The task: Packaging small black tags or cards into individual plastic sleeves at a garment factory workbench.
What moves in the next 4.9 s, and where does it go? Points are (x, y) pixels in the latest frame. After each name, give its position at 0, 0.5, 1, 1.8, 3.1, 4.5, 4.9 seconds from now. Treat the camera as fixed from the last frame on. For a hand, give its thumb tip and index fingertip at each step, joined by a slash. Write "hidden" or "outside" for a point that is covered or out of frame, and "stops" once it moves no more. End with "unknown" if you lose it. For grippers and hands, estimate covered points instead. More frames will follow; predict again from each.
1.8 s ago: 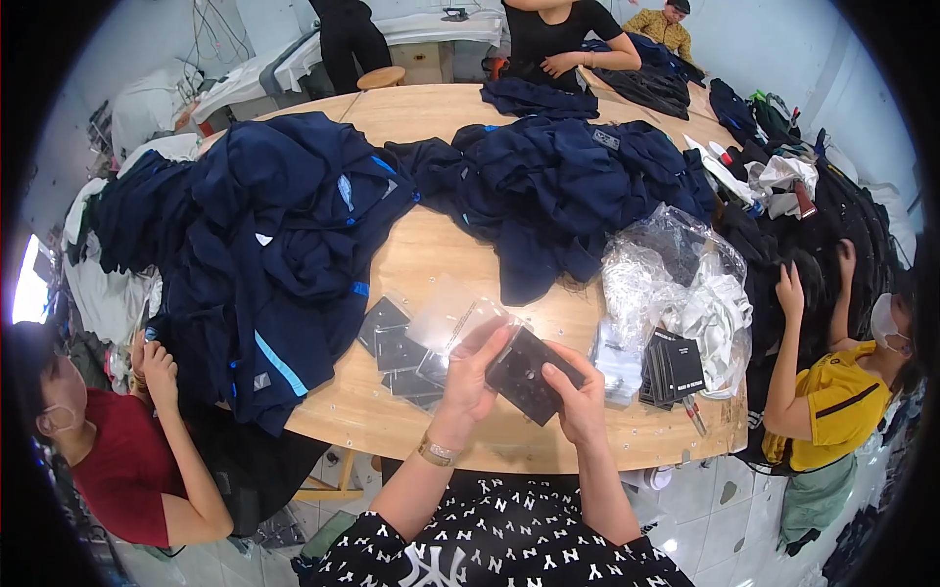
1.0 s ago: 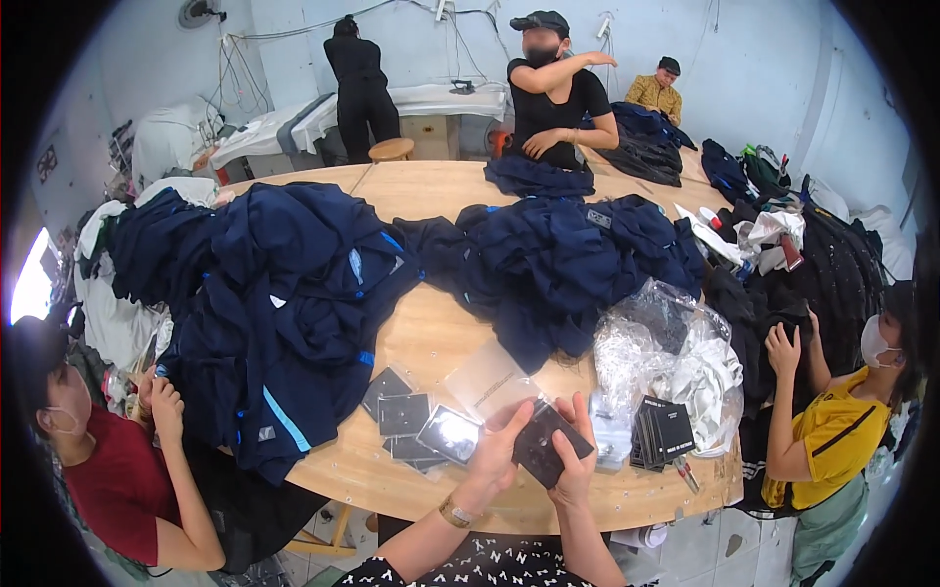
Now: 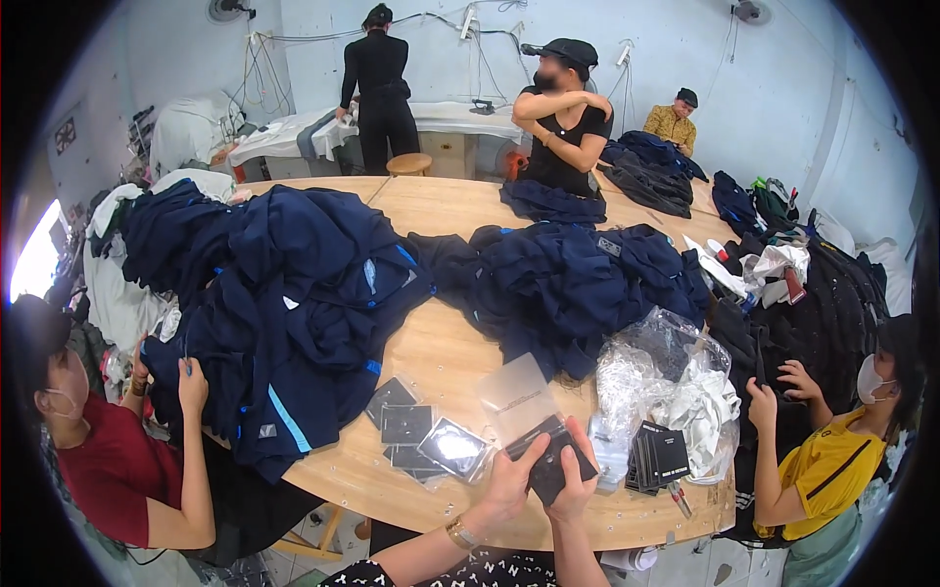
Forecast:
black card tag: (551, 459) (547, 461) (543, 457) (514, 427) (505, 414) (529, 410) (517, 430)
clear plastic sleeve: (520, 404) (516, 406) (525, 431) (507, 420) (508, 417) (531, 413) (519, 432)
left hand: (542, 437)/(548, 431) (541, 438)/(547, 432) (543, 444)/(546, 432) (517, 425)/(518, 418) (527, 449)/(528, 443) (528, 464)/(520, 468) (527, 469)/(530, 468)
right hand: (567, 452)/(572, 422) (564, 450)/(573, 422) (580, 446)/(571, 434) (563, 442)/(555, 422) (557, 437)/(544, 440) (535, 452)/(531, 450) (566, 442)/(550, 456)

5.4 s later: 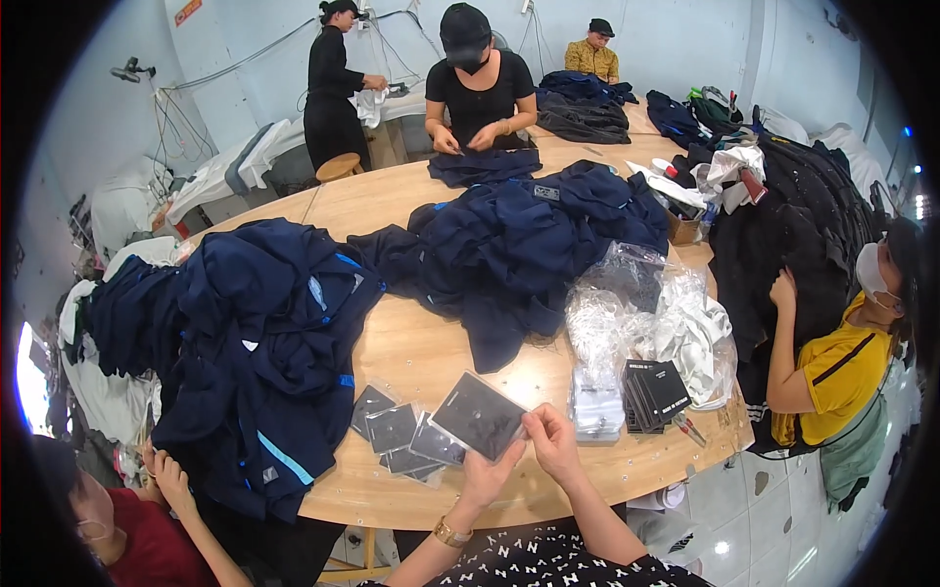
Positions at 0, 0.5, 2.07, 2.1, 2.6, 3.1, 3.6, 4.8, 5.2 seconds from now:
black card tag: (479, 417) (450, 434) (459, 436) stops
clear plastic sleeve: (480, 418) (456, 434) (466, 435) stops
clear plastic sleeve: hidden hidden (504, 422) (504, 421) (502, 422) (501, 422) (493, 422) (485, 429) (460, 418)
left hand: (516, 443)/(514, 430) (412, 427)/(433, 432) (495, 436)/(489, 444) (496, 436)/(490, 444) (488, 436)/(488, 444) (481, 431)/(485, 434) (488, 431)/(480, 431) (469, 422)/(473, 422) (443, 413)/(441, 410)
right hand: (526, 416)/(524, 427) (555, 401)/(556, 398) (505, 447)/(495, 427) (505, 447)/(495, 428) (499, 448)/(490, 434) (496, 437)/(493, 426) (505, 431)/(512, 412) (554, 419)/(547, 408) (664, 398)/(697, 386)

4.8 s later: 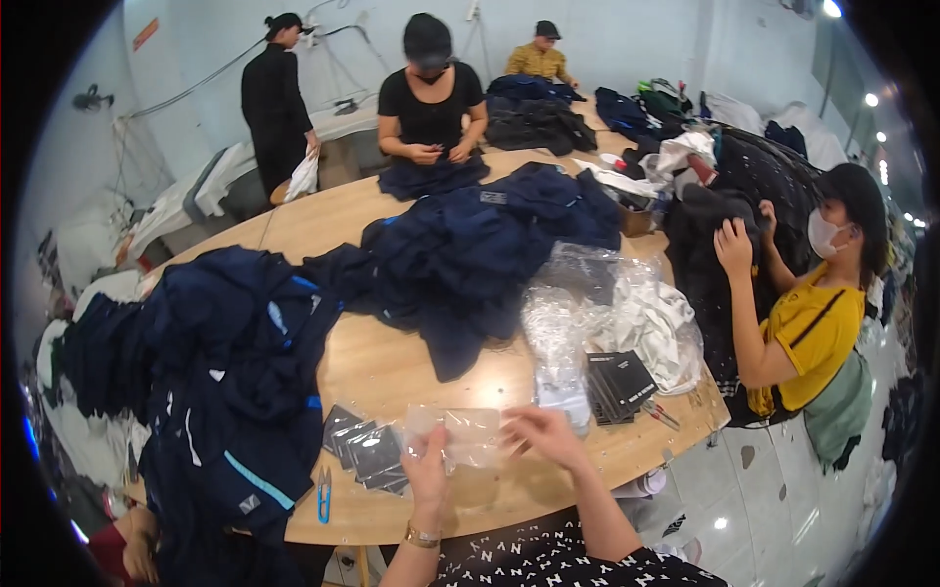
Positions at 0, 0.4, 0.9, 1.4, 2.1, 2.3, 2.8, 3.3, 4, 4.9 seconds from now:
clear plastic sleeve: (454, 436) (427, 427) (420, 430) (401, 428) (434, 422) (443, 420) (468, 433) (435, 428) (411, 415) (405, 407)
black card tag: (626, 379) (632, 377) (646, 379) (646, 371) (499, 418) (488, 435) (501, 471) (500, 407) (500, 404) (471, 438)
left hand: (437, 431)/(442, 431) (410, 425)/(409, 422) (401, 424)/(404, 422) (383, 426)/(394, 422) (415, 416)/(428, 410) (422, 415)/(439, 405) (455, 429)/(462, 422) (432, 422)/(441, 424) (398, 411)/(411, 412) (426, 406)/(435, 401)
right hand: (521, 420)/(513, 410) (633, 388)/(666, 372) (653, 386)/(693, 367) (654, 379)/(690, 362) (526, 429)/(512, 427) (512, 444)/(492, 430) (494, 448)/(490, 416) (527, 405)/(549, 382) (520, 409)/(542, 385) (489, 440)/(494, 416)

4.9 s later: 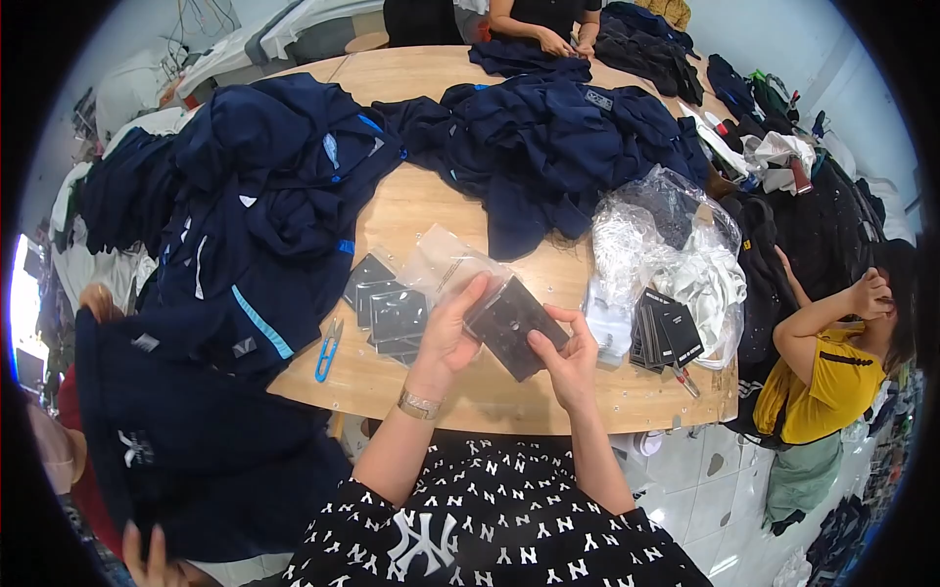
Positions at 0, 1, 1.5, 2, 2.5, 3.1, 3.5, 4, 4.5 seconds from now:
clear plastic sleeve: (454, 273) (481, 265) (511, 239) (482, 267) (487, 262) (486, 263) (473, 276) stops
black card tag: (517, 327) (536, 322) (552, 310) (549, 316) (533, 307) stops
left hand: (478, 278)/(488, 276) (511, 281)/(523, 275) (501, 282)/(531, 285) (513, 281)/(523, 275) (518, 282)/(525, 275) (517, 277)/(524, 274) (503, 277)/(511, 275) stops
right hand: (534, 336)/(545, 312) (542, 317)/(554, 289) (572, 303)/(573, 270) (573, 311)/(569, 267) (548, 300)/(557, 265) (533, 315)/(529, 292) (531, 322)/(527, 288) (531, 316)/(531, 287) (536, 303)/(539, 270)

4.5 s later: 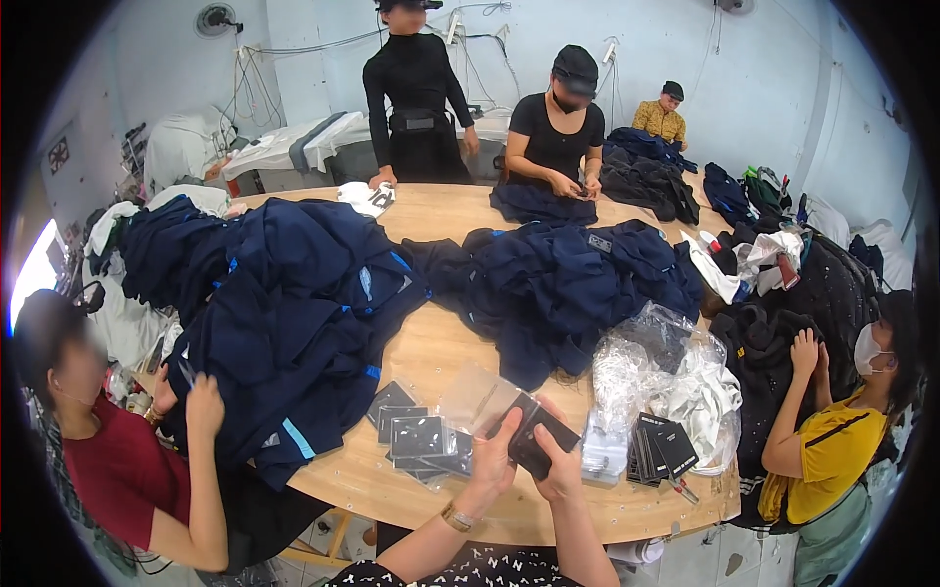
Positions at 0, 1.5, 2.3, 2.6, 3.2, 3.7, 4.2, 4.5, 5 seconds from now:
clear plastic sleeve: (483, 405) (503, 412) (511, 408) (509, 410) (511, 415) (512, 417) (519, 411) (513, 417) (526, 416)
black card tag: (535, 436) (508, 424) (511, 414) (511, 418) (508, 416) (508, 416) (515, 410) (511, 416) (523, 416)
left hand: (511, 413)/(514, 408) (513, 421)/(513, 413) (530, 430)/(532, 433) (509, 418)/(515, 416) (514, 421)/(517, 419) (522, 433)/(527, 428) (535, 442)/(540, 440) (537, 452)/(536, 450) (547, 453)/(548, 448)
right hand: (536, 431)/(539, 404) (523, 457)/(540, 406) (533, 440)/(550, 405) (534, 449)/(546, 406) (533, 444)/(546, 407) (538, 444)/(545, 427) (550, 437)/(546, 442) (564, 435)/(552, 445) (562, 434)/(553, 439)

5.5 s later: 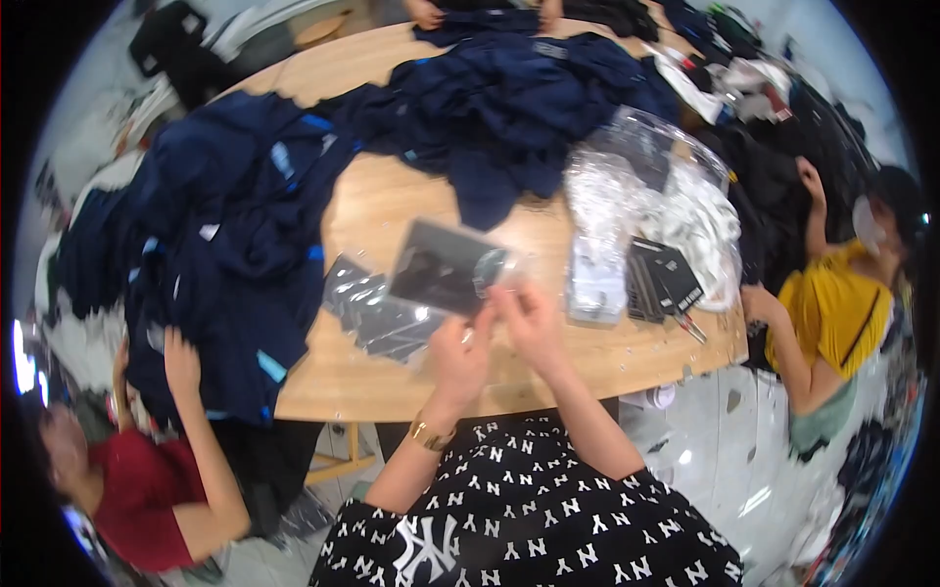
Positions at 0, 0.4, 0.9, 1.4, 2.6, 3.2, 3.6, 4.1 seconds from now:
clear plastic sleeve: (451, 270) (439, 312) (427, 321) stops
black card tag: (446, 269) (434, 311) (424, 321) stops
clear plastic sleeve: hidden hidden hidden (584, 273) (496, 295) (521, 305) (495, 280) (477, 275)
left hand: (487, 312)/(487, 311) (399, 312)/(425, 324) (489, 305)/(499, 315) (506, 295)/(517, 311) (510, 296)/(509, 301) (524, 312)/(513, 313) (508, 304)/(494, 301) (507, 301)/(502, 286)
right hand: (493, 293)/(488, 299) (527, 288)/(540, 269) (588, 303)/(593, 286) (605, 277)/(605, 276) (526, 301)/(519, 293) (541, 290)/(538, 281) (522, 305)/(516, 284) (515, 307)/(504, 275)

